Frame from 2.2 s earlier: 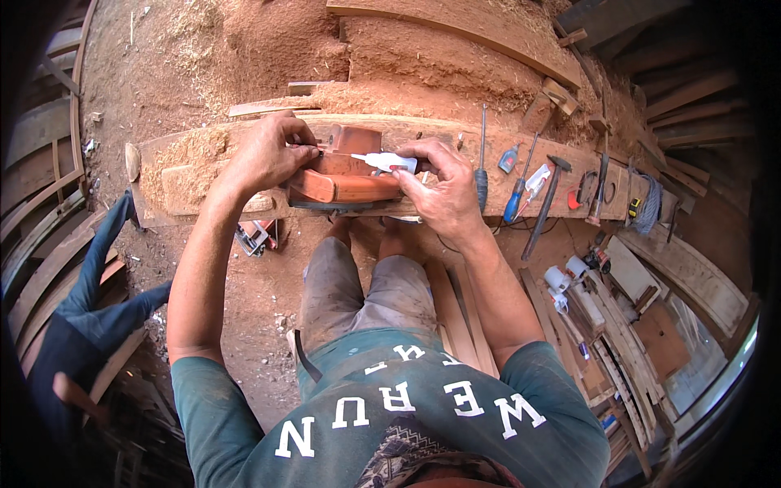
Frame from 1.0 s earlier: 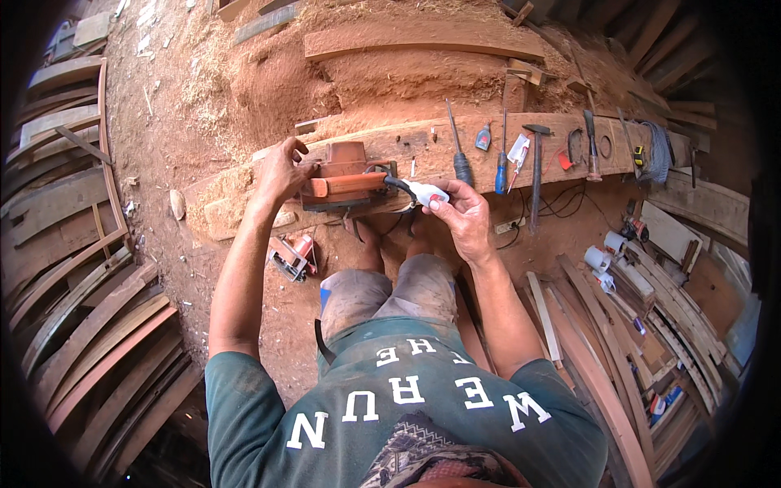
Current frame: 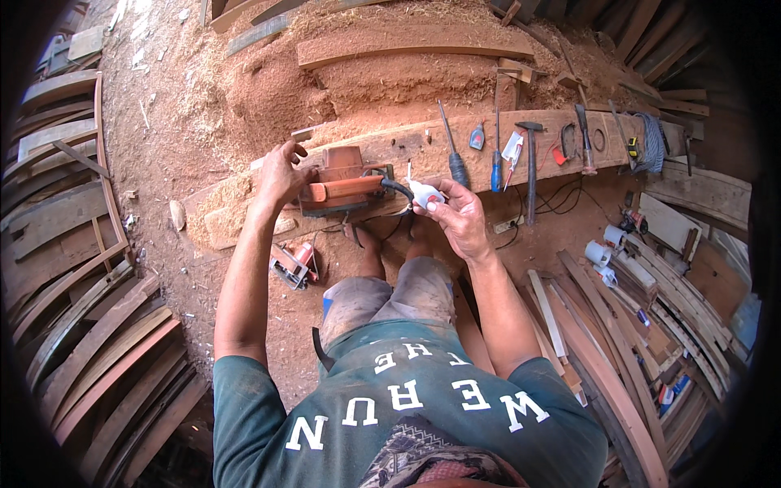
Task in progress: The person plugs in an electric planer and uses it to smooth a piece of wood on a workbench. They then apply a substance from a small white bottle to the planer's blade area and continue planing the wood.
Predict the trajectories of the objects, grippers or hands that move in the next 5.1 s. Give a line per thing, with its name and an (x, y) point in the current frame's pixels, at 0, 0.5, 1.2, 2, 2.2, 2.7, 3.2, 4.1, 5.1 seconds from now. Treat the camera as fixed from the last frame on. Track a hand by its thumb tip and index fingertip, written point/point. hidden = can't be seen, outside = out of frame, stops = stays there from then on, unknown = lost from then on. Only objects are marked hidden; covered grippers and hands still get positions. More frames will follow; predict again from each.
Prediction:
small white glue bottle: (426, 194) (430, 191) (427, 195) (433, 198) (441, 199) (442, 197) (450, 211) (560, 291) (612, 261)
left hand: (311, 170)/(301, 153) (288, 169)/(281, 169) (312, 171)/(301, 158) (310, 172)/(303, 170) (311, 170)/(303, 172) (309, 171)/(301, 171) (307, 164)/(299, 150) (439, 292)/(432, 281) (608, 262)/(611, 258)
right hand: (431, 203)/(425, 182) (433, 200)/(431, 181) (430, 204)/(431, 186) (436, 208)/(436, 192) (443, 209)/(444, 194) (444, 207)/(447, 191) (451, 221)/(453, 202) (556, 295)/(560, 291) (610, 275)/(610, 271)

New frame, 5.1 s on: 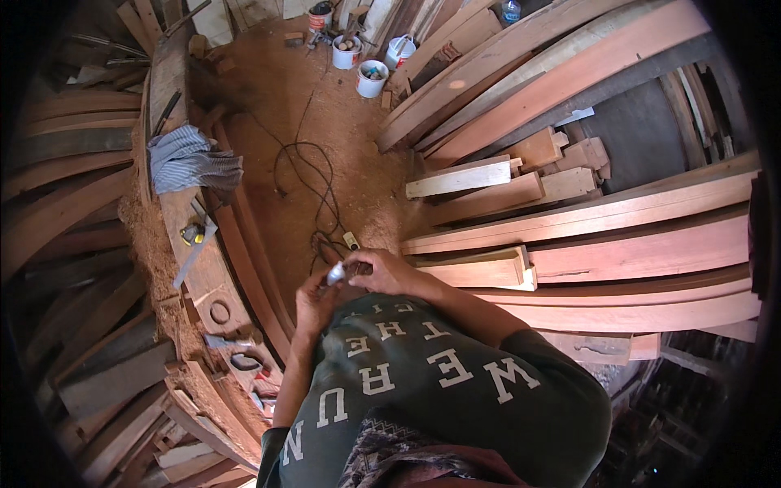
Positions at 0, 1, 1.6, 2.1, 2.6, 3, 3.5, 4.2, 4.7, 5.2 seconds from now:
small white glue bottle: (337, 273) (379, 153) (582, 161) (581, 156) (518, 92) (477, 26) outside outside hidden hidden
left hand: (339, 285)/(334, 271) (372, 163)/(379, 144) (357, 159)/(360, 148) (339, 169)/(333, 166) (323, 158)/(318, 161) (289, 137)/(284, 139) (257, 105)/(263, 107) (292, 59)/(293, 61) (293, 73)/(294, 75) (302, 65)/(301, 68)
right hand: (356, 280)/(353, 265) (380, 154)/(386, 148) (581, 161)/(588, 164) (583, 156)/(587, 156) (520, 93)/(523, 93) (481, 28)/(486, 30) outside outside outside outside

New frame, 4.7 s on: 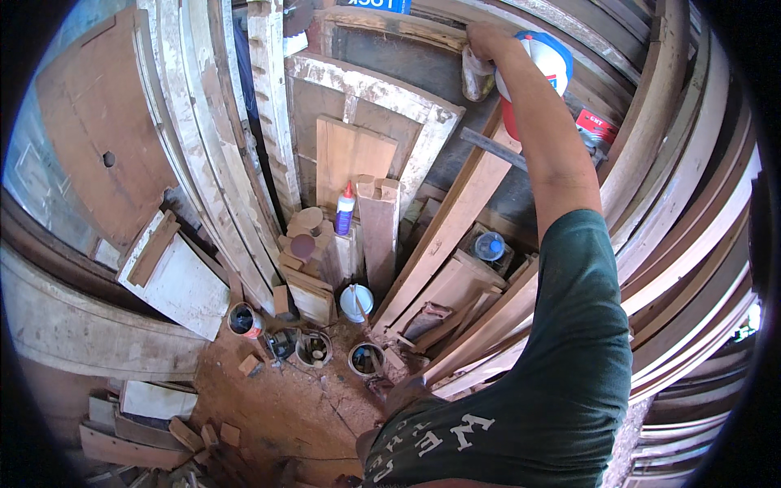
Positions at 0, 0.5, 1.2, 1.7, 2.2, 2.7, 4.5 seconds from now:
left hand: (344, 461)/(345, 460) (352, 461)/(350, 460) outside (491, 483)/(485, 471) (514, 461)/(515, 456) (544, 487)/(544, 486) (609, 445)/(606, 443)
right hand: (478, 46)/(474, 39) (359, 197)/(361, 198) outside outside outside outside outside

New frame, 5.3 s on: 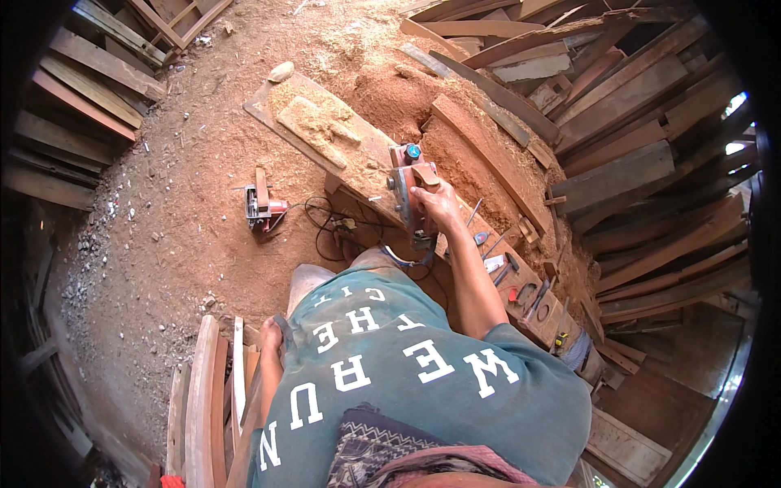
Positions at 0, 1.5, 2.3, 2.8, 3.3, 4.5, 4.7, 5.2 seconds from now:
orange electric planer: (415, 193) (387, 200) (368, 205) (369, 202) (371, 203) (369, 198) stops
left hand: (277, 317)/(278, 315) (386, 270)/(403, 239) (366, 258)/(377, 259) (374, 260)/(381, 266) (379, 269)/(378, 262) (380, 280)/(359, 252) (381, 279)/(358, 252) (371, 266)/(375, 262)
right hand: (411, 186)/(414, 183) (432, 186)/(423, 180) (406, 186)/(407, 190) (407, 187)/(408, 189) (409, 187)/(406, 189) (408, 191)/(409, 193) (409, 191)/(407, 192) (404, 181)/(401, 181)

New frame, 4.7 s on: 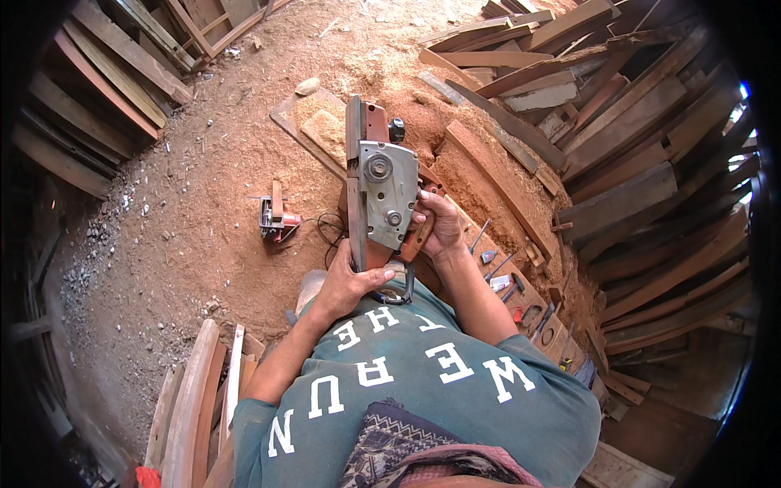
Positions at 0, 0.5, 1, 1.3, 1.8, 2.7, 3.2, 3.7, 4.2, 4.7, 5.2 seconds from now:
orange electric planer: (386, 190) (381, 190) (373, 194) (369, 197) (369, 201) (369, 194) (381, 182) (375, 179) (379, 174) (389, 166) (385, 174)
left hand: (391, 271)/(371, 249) (382, 258)/(386, 258) (362, 259)/(382, 265) (353, 246)/(385, 249) (342, 227)/(384, 243) (347, 229)/(377, 231) (344, 218)/(343, 198) (337, 252)/(347, 206) (344, 257)/(358, 209) (354, 256)/(371, 212) (347, 267)/(352, 214)
right hand: (423, 192)/(420, 194) (418, 185)/(416, 185) (409, 184)/(409, 182) (402, 188)/(401, 185) (399, 191)/(398, 189) (371, 200)/(377, 189) (394, 233)/(399, 210) (389, 235)/(392, 209) (402, 239)/(401, 210) (419, 239)/(418, 207) (408, 248)/(409, 214)

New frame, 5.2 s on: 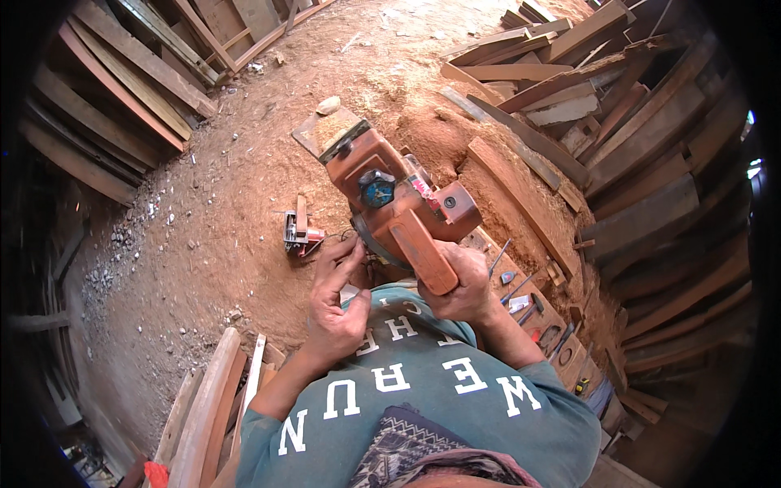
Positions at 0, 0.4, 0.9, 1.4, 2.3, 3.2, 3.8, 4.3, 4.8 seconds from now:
orange electric planer: (397, 205) (385, 216) (401, 197) (421, 194) (391, 246) (395, 241) (423, 238) (429, 248) (400, 224)
left hand: (360, 294)/(365, 244) (358, 303)/(358, 245) (392, 290)/(407, 256) (414, 287)/(408, 243) (385, 309)/(358, 256) (381, 310)/(351, 266) (386, 308)/(362, 271) (383, 311)/(361, 275) (376, 291)/(361, 259)
right hand: (419, 277)/(419, 245) (405, 280)/(409, 253) (447, 220)/(434, 187) (470, 206)/(447, 193) (442, 266)/(424, 208) (449, 253)/(421, 202) (477, 235)/(433, 213) (476, 236)/(439, 217) (450, 216)/(418, 213)

